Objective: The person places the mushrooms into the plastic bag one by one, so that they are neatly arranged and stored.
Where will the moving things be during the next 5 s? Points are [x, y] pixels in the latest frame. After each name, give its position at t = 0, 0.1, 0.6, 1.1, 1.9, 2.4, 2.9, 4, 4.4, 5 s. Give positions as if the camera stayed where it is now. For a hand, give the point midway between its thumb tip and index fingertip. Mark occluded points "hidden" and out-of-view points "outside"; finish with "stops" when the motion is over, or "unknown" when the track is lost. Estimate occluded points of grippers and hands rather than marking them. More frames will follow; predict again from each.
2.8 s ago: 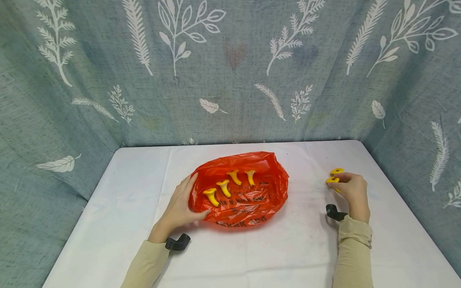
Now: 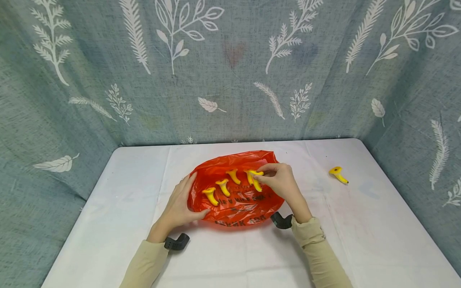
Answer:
yellow chanterelle mushroom: [256, 181] [255, 183] [261, 189] stops
right hand: [247, 175] [245, 177] [250, 184] [255, 188] [256, 186] [258, 176] [282, 164] [324, 169] [326, 171] [328, 170]

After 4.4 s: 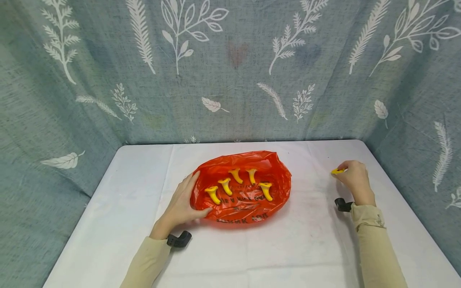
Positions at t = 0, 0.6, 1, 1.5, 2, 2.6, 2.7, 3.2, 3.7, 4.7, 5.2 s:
yellow chanterelle mushroom: [339, 173] [339, 174] [338, 172] [336, 163] [325, 156] [298, 154] [292, 154] [256, 169] [243, 184] [243, 194] [242, 193]
right hand: [328, 172] [330, 171] [329, 168] [326, 162] [315, 155] [289, 153] [282, 153] [247, 166] [235, 179] [234, 189] [235, 188]

